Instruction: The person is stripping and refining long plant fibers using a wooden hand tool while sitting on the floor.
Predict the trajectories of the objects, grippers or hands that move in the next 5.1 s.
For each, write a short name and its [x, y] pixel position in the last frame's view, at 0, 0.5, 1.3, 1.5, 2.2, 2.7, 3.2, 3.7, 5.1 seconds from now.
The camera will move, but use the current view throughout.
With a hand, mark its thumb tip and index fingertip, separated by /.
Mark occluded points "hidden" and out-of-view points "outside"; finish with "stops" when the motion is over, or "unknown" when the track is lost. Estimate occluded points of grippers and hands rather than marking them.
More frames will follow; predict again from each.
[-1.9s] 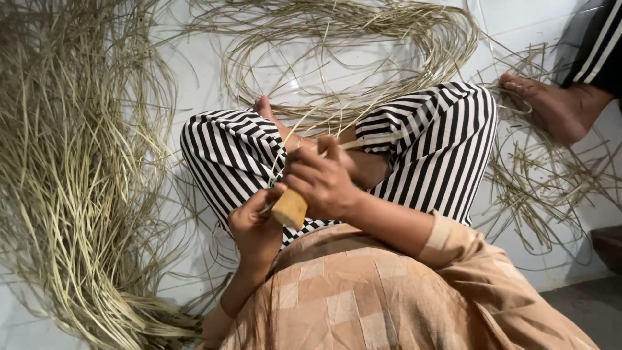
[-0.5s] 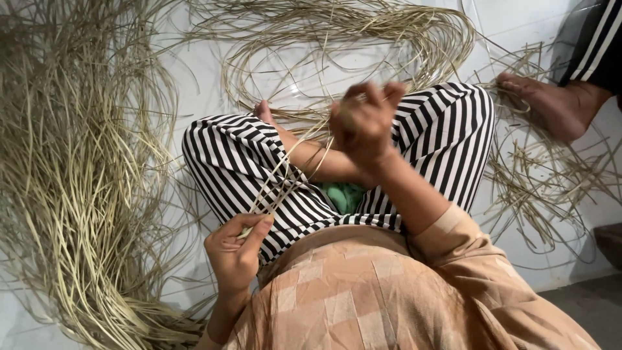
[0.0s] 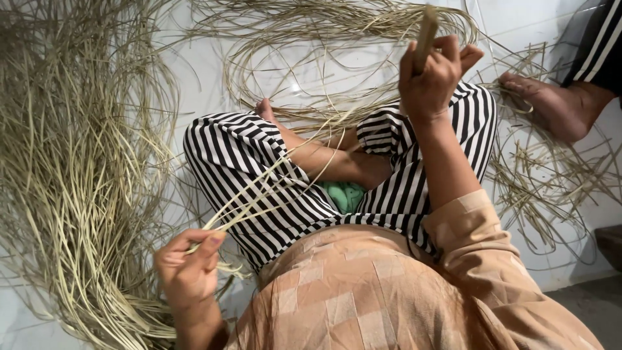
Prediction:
flat bamboo scraping tool: [422, 53] [284, 218] [325, 151] [347, 106] [351, 98] [363, 103] [304, 189] [301, 202] [295, 213]
small bunch of long plant fibers: [277, 175] [276, 162] [282, 164] [285, 164] [284, 166] [283, 170] [275, 165] stops
left hand: [216, 242]/[218, 239] [274, 216]/[270, 212] [272, 213]/[276, 212] [270, 210]/[274, 212] [271, 219]/[274, 217] [261, 222]/[263, 220] [279, 209]/[281, 215] [279, 201]/[279, 210] [278, 208]/[277, 216]
right hand: [411, 41]/[403, 68] [268, 194]/[271, 192] [312, 111]/[298, 99] [332, 97]/[338, 116] [344, 84]/[338, 90] [348, 91]/[348, 111] [282, 176]/[292, 184] [272, 171]/[273, 177] [275, 179]/[267, 160]

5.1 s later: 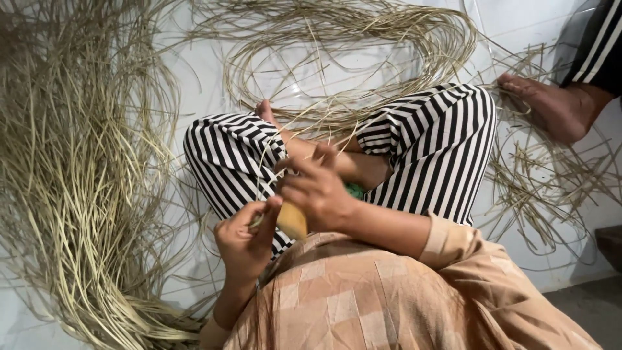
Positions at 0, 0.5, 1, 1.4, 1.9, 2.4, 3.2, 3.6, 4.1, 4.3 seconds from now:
flat bamboo scraping tool: [294, 214] [372, 93] [370, 98] [389, 82] [339, 124] [283, 192] [291, 185] [342, 129] [314, 160] [307, 170]
small bunch of long plant fibers: [272, 167] [273, 170] [265, 170] [252, 170] [247, 159] [266, 157] [276, 158] [276, 165] stops
left hand: [277, 209]/[276, 217] [243, 221]/[246, 218] [224, 230]/[224, 232] [191, 211]/[187, 180] [241, 192]/[244, 177] [288, 193]/[274, 176] [290, 189]/[296, 198] [290, 194]/[296, 194] [289, 191]/[294, 192] [291, 192]/[298, 196]
right hand: [274, 179]/[266, 160] [352, 87]/[350, 104] [354, 90]/[353, 99] [373, 75]/[378, 111] [329, 123]/[347, 126] [296, 168]/[304, 172] [283, 183]/[294, 180] [320, 119]/[315, 148] [296, 161]/[306, 174] [292, 160]/[300, 168]

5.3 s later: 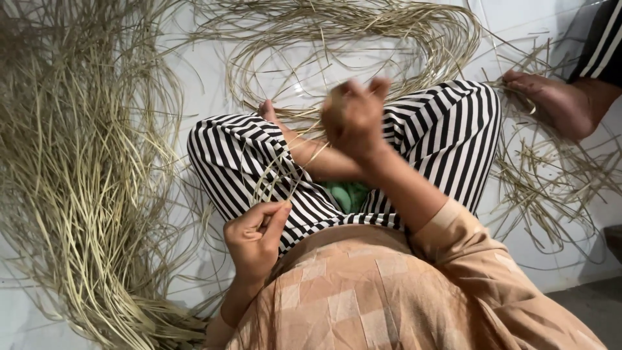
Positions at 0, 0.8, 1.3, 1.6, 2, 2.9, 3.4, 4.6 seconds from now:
flat bamboo scraping tool: [336, 112] [352, 99] [318, 179] [365, 104] [389, 75] [294, 191] [410, 70] [332, 121]
small bunch of long plant fibers: [282, 173] [284, 173] [280, 171] [281, 179] [272, 182] [264, 168] [244, 181] [273, 155]
left hand: [287, 204]/[290, 205] [290, 202]/[291, 206] [292, 201]/[294, 213] [280, 210]/[284, 214] [247, 233]/[250, 234] [272, 195]/[274, 196] [156, 245]/[162, 238] [297, 189]/[298, 194]
right hand: [323, 104]/[328, 109] [336, 89]/[344, 112] [299, 154]/[310, 171] [344, 94]/[357, 119] [376, 63]/[372, 87] [276, 169]/[281, 170] [404, 47]/[392, 78] [306, 128]/[323, 127]

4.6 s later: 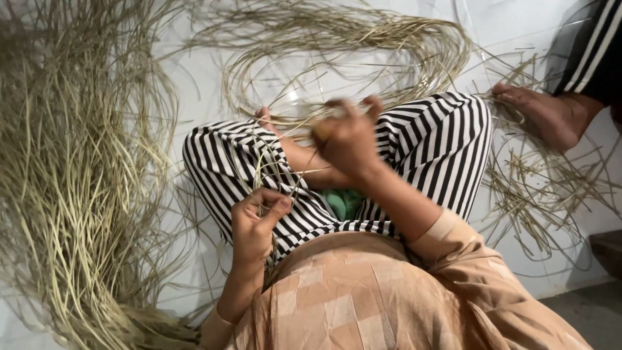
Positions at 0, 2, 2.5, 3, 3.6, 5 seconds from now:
flat bamboo scraping tool: [325, 133] [328, 174] [329, 204] [335, 206] [360, 129] [412, 84]
small bunch of long plant fibers: [267, 165] [268, 164] [257, 161] [259, 159] [284, 170] [250, 166]
left hand: [291, 199]/[292, 204] [297, 206]/[293, 214] [288, 195]/[286, 201] [285, 185]/[284, 193] [304, 212]/[303, 217] [258, 211]/[258, 215]
right hand: [299, 139]/[316, 139] [311, 156]/[321, 168] [292, 178]/[297, 180] [300, 200]/[289, 200] [325, 120]/[341, 136] [396, 75]/[389, 93]

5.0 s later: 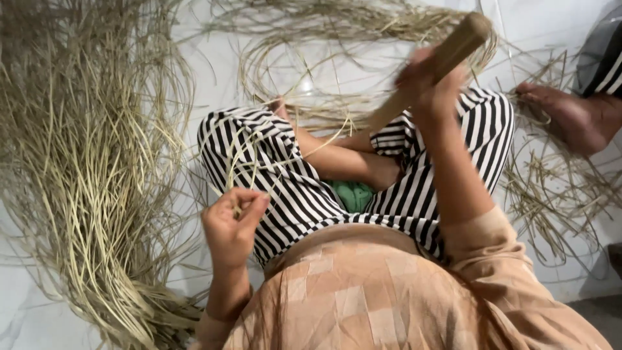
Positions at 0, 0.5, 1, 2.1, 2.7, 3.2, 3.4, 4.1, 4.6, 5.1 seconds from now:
flat bamboo scraping tool: [428, 74] [356, 145] [314, 202] [334, 156] [439, 47] [380, 122] [331, 159] [362, 163] [443, 139] [377, 120]
small bunch of long plant fibers: [258, 156] [268, 154] [273, 156] [298, 152] [329, 141] [274, 165] [284, 140] [285, 143] [270, 120] [346, 150]
left hand: [264, 202]/[264, 206] [295, 196]/[293, 198] [304, 191]/[297, 196] [317, 165]/[274, 101] [283, 224]/[280, 194] [253, 172]/[272, 177] [307, 172]/[309, 186] [279, 165]/[272, 156] [263, 128]/[265, 124] [325, 173]/[335, 170]
right hand: [411, 64]/[403, 83] [338, 134]/[345, 146] [294, 184]/[308, 190] [312, 147]/[310, 161] [432, 4]/[426, 17] [364, 113]/[355, 100] [295, 143]/[300, 146] [351, 160]/[353, 161] [435, 151]/[433, 159] [361, 114]/[356, 114]

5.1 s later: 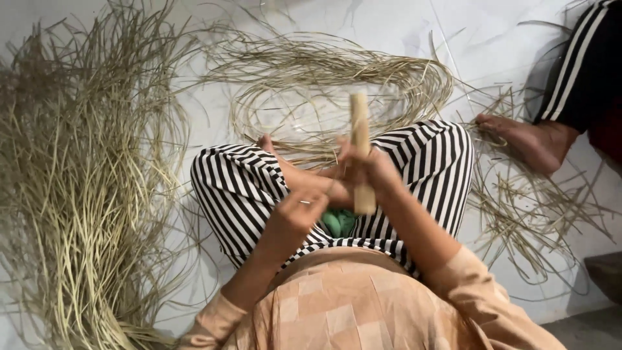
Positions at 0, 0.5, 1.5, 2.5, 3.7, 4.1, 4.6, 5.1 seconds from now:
flat bamboo scraping tool: [362, 154] [431, 98] [358, 196] [372, 133] [298, 196] [356, 75] [318, 167] [402, 32]
small bunch of long plant fibers: [335, 180] [355, 172] [304, 174] [322, 180] [321, 160] [325, 160] [305, 185] [324, 131]
left hand: [316, 200]/[325, 198] [299, 194]/[300, 192] [304, 177]/[313, 180] [308, 207]/[309, 215] [305, 211]/[303, 221] [308, 198]/[308, 222] [297, 204]/[299, 224] [281, 218]/[285, 239]
right hand: [347, 148]/[343, 148] [422, 91]/[414, 80] [347, 214]/[344, 228] [362, 135]/[370, 142] [300, 189]/[310, 188] [342, 91]/[352, 112] [308, 160]/[318, 158] [393, 25]/[397, 43]

